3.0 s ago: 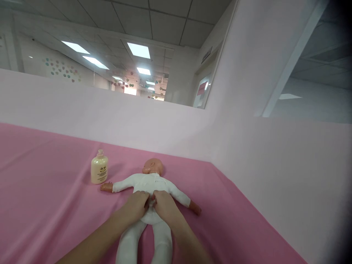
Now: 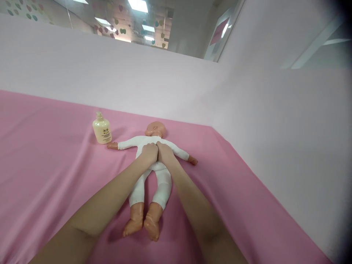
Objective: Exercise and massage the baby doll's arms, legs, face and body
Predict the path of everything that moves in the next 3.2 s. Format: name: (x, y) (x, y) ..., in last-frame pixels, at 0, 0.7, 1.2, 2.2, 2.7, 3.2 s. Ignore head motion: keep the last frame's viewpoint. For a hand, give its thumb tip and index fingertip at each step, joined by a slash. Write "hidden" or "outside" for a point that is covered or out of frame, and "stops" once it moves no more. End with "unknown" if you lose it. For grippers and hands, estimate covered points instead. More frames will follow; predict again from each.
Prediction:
left hand: (154, 154)/(155, 151) (153, 144)/(153, 143) (145, 162)/(148, 160) (148, 143)/(145, 149) (149, 143)/(140, 139) (148, 138)/(139, 131)
right hand: (157, 151)/(154, 148) (159, 145)/(159, 141) (163, 159)/(159, 159) (161, 145)/(162, 143) (160, 146)/(170, 140) (160, 143)/(166, 136)

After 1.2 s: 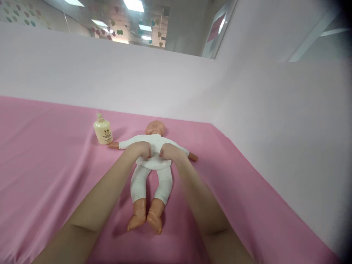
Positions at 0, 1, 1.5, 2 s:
left hand: (146, 161)/(149, 158) (149, 142)/(145, 148) (150, 142)/(140, 138) (148, 137)/(139, 130)
right hand: (163, 157)/(160, 157) (161, 144)/(163, 141) (160, 145)/(170, 139) (159, 142)/(166, 134)

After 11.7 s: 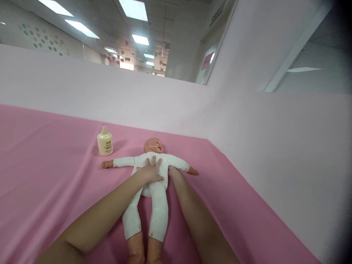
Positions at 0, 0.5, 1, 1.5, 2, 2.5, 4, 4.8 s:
left hand: (164, 181)/(161, 161) (167, 177)/(163, 161) (168, 174)/(164, 163) (134, 136)/(134, 131) (135, 130)/(132, 122) (162, 145)/(163, 140) (150, 144)/(148, 138) (149, 143)/(148, 137)

